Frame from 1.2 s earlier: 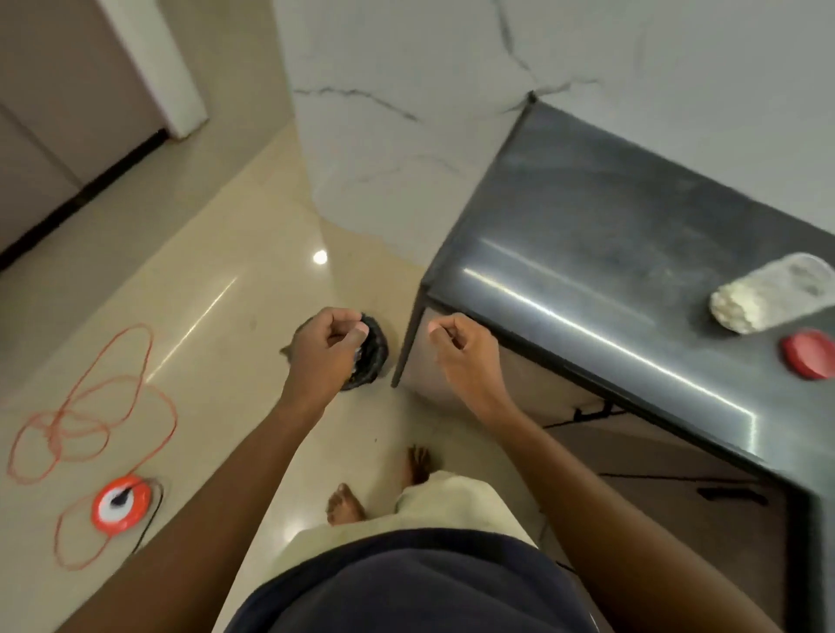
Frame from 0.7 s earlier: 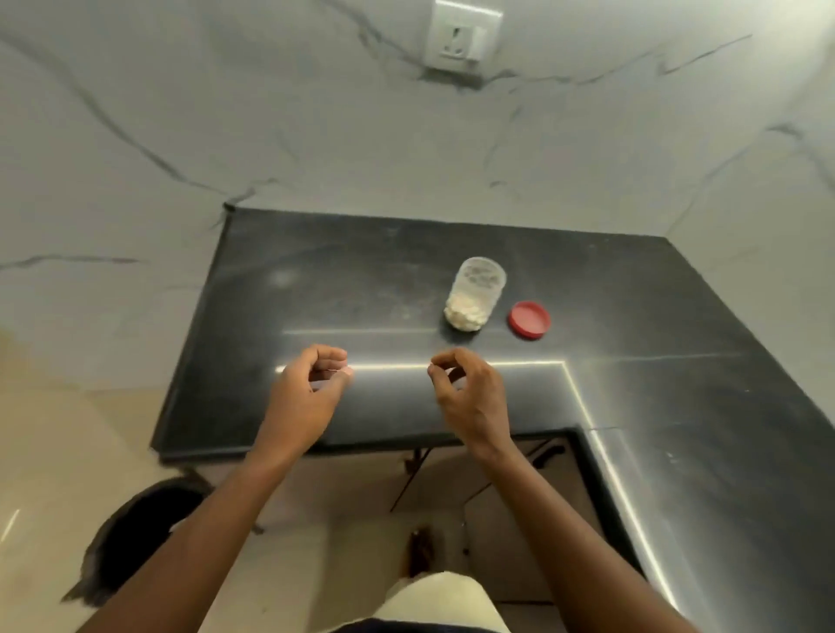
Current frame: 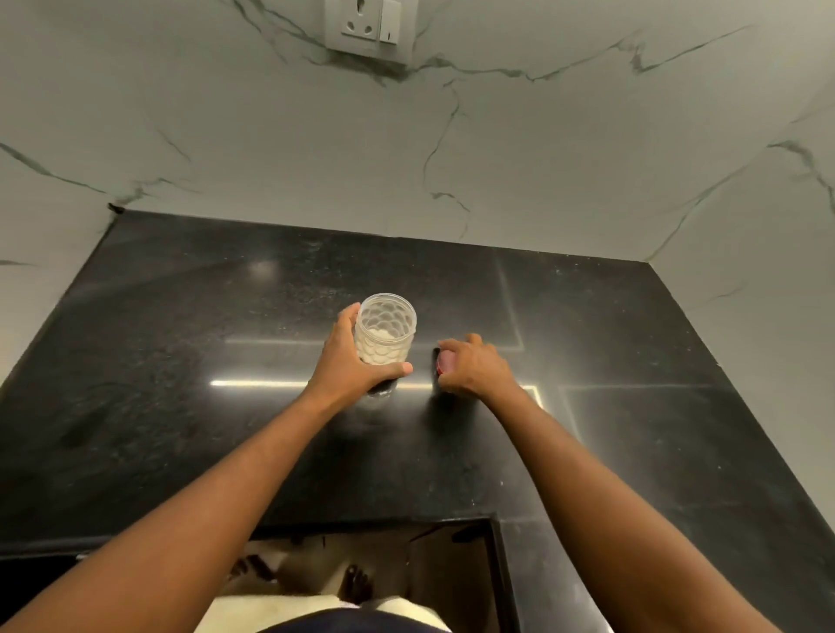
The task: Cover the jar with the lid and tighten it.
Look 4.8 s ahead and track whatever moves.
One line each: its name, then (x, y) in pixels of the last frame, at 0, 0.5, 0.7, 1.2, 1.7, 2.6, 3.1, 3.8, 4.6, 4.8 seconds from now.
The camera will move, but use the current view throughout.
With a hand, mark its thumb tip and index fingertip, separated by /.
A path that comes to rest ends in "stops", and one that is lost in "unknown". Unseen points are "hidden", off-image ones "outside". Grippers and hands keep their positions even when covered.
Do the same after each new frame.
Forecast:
red jar lid: (447, 363) (448, 298) (420, 299) (386, 317) (385, 316) (386, 323) stops
left hand: (412, 371)/(365, 308) (405, 366)/(372, 317) (403, 367)/(375, 320) (403, 363)/(374, 317) (403, 367)/(371, 320) stops
right hand: (441, 380)/(440, 344) (432, 311)/(459, 273) (401, 321)/(430, 309) (370, 344)/(385, 286) (374, 343)/(381, 295) (364, 296)/(418, 306) (352, 311)/(400, 308) (352, 316)/(406, 302) (363, 323)/(383, 291) (383, 343)/(360, 291)

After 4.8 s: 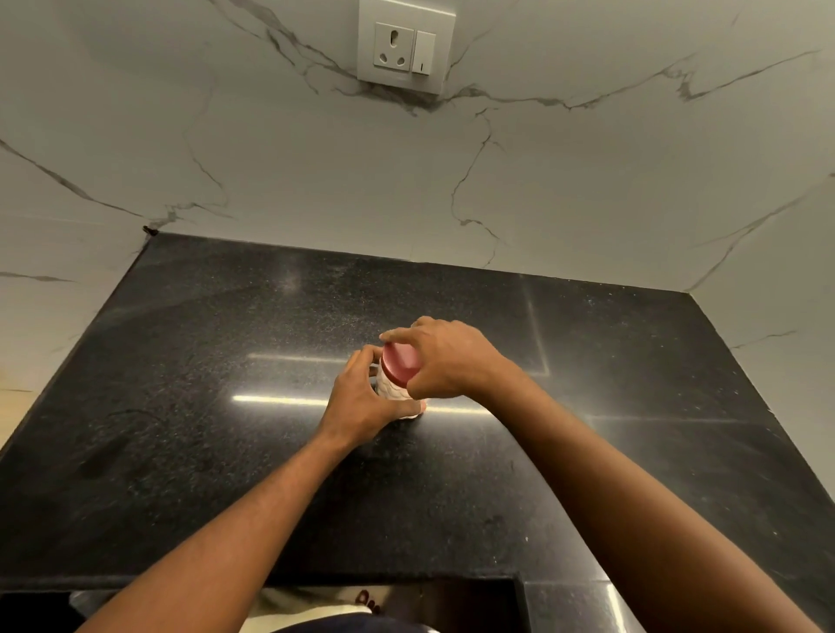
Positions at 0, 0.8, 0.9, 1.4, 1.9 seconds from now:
clear plastic jar with white powder: (399, 390) (405, 396) (402, 393) (396, 381) (351, 307)
red jar lid: (404, 360) (407, 355) (407, 357) (403, 351) (353, 275)
left hand: (425, 405)/(393, 359) (424, 406)/(395, 357) (422, 409)/(394, 350) (394, 398)/(380, 348) (344, 324)/(336, 281)
right hand: (404, 383)/(382, 326) (377, 382)/(411, 317) (373, 387)/(418, 312) (384, 391)/(416, 349) (338, 311)/(373, 283)

